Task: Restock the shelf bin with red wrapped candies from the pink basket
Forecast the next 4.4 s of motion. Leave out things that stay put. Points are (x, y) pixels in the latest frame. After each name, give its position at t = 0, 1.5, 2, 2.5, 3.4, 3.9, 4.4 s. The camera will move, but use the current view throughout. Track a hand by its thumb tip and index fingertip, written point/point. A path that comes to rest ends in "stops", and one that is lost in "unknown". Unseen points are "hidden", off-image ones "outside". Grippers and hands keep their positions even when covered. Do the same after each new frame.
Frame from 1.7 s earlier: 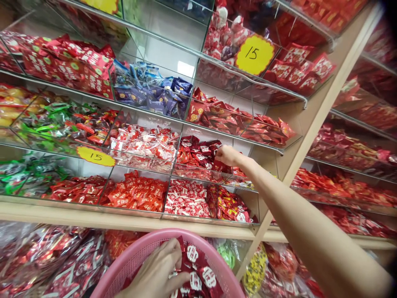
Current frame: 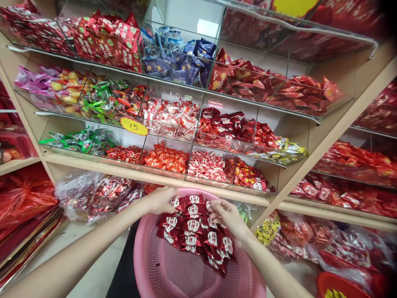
dark red candy packet with white label: hidden (236, 126) (234, 128) (243, 125) (200, 185) (219, 218) (223, 226)
right hand: (210, 202)/(210, 206) (235, 138)/(238, 132) (232, 136)/(234, 133) (254, 121)/(254, 123) (211, 193)/(209, 196) (228, 226)/(226, 232) (234, 237)/(230, 244)

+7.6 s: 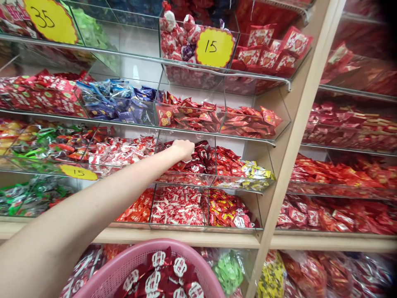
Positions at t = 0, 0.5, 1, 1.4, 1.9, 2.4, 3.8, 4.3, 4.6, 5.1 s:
dark red candy packet with white label: hidden (204, 147) (201, 233) (190, 296) outside outside hidden hidden hidden hidden
left hand: (193, 163)/(190, 155) (203, 164)/(205, 157) (185, 234)/(195, 234) (160, 289)/(179, 275) (177, 296)/outside outside/(194, 289) unknown

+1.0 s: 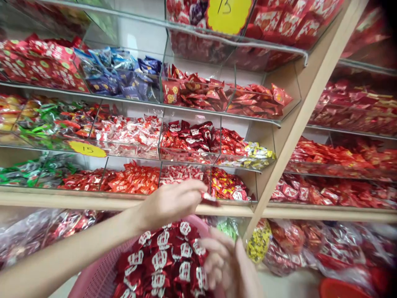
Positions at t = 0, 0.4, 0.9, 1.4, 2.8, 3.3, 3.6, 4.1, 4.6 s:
dark red candy packet with white label: (208, 197) (197, 242) (197, 250) (188, 259) hidden hidden hidden hidden hidden
left hand: (194, 197)/(202, 198) (173, 238)/(188, 228) (186, 243)/(180, 257) (193, 272)/(199, 239) unknown
right hand: (236, 240)/(210, 237) (206, 239)/(204, 239) (209, 245)/(205, 250) (197, 254)/(197, 261) (188, 275)/(190, 243) (190, 274)/(190, 246) (194, 266)/(193, 243) (204, 145)/(204, 138) (195, 148)/(191, 141)

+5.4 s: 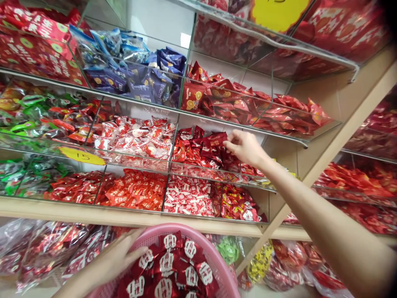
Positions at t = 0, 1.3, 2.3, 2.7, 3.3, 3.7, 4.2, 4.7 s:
dark red candy packet with white label: (218, 141) (185, 296) outside hidden hidden hidden hidden hidden
dark red candy packet with white label: hidden hidden hidden hidden (223, 162) (229, 170) (179, 249) (179, 260)
left hand: (145, 246)/(150, 227) (177, 276)/(182, 261) (146, 266)/(154, 254) (151, 264)/(159, 258) (152, 269)/(161, 262) (165, 246)/(176, 250) (172, 249)/(181, 242) (169, 252)/(170, 264)
right hand: (225, 143)/(229, 146) outside/(178, 272) outside (215, 166)/(213, 160) (227, 174)/(225, 168) (224, 175)/(221, 169) (191, 279)/(191, 239) (194, 248)/(189, 256)

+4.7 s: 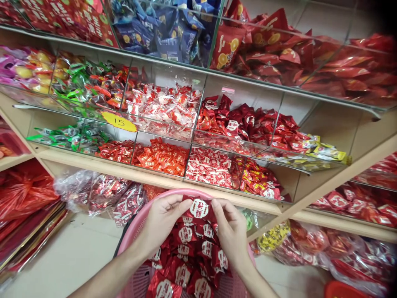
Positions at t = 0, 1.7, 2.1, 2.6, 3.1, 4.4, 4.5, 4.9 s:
dark red candy packet with white label: (199, 209) outside hidden hidden hidden hidden hidden hidden
dark red candy packet with white label: (233, 126) (233, 126) (233, 126) (232, 124) (237, 119) (169, 269) (161, 283) (159, 289)
left hand: (192, 201)/(192, 210) (160, 199)/(160, 191) (162, 200)/(163, 191) (159, 203)/(162, 198) (158, 207)/(162, 205) (162, 203)/(163, 197) (162, 205)/(163, 197) (164, 212)/(167, 204)
right hand: (213, 203)/(208, 208) (185, 288)/(172, 280) (230, 142)/(239, 163) (229, 124)/(239, 125) (237, 120)/(245, 120) (176, 275)/(184, 272) (169, 289)/(178, 286) (175, 286)/(175, 289)

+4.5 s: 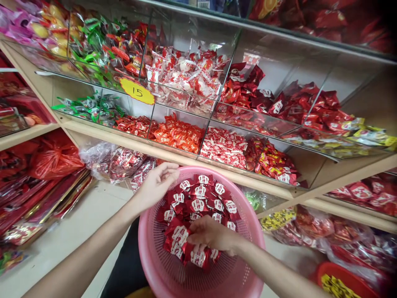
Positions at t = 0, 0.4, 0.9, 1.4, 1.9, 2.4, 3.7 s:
dark red candy packet with white label: (180, 236) (178, 240) (197, 235) stops
dark red candy packet with white label: hidden hidden hidden (277, 103) (309, 91) (243, 163) (219, 212)
left hand: (180, 174)/(180, 168) (182, 180)/(184, 175) (182, 180)/(184, 176) (186, 182)/(187, 181) (195, 182)/(196, 182) (219, 156)/(234, 170) (232, 201)/(229, 200)
right hand: (185, 242)/(192, 242) (188, 241)/(189, 243) (212, 196)/(213, 201) (279, 114)/(276, 120) (311, 95)/(313, 99) (265, 183)/(252, 171) (220, 207)/(215, 205)

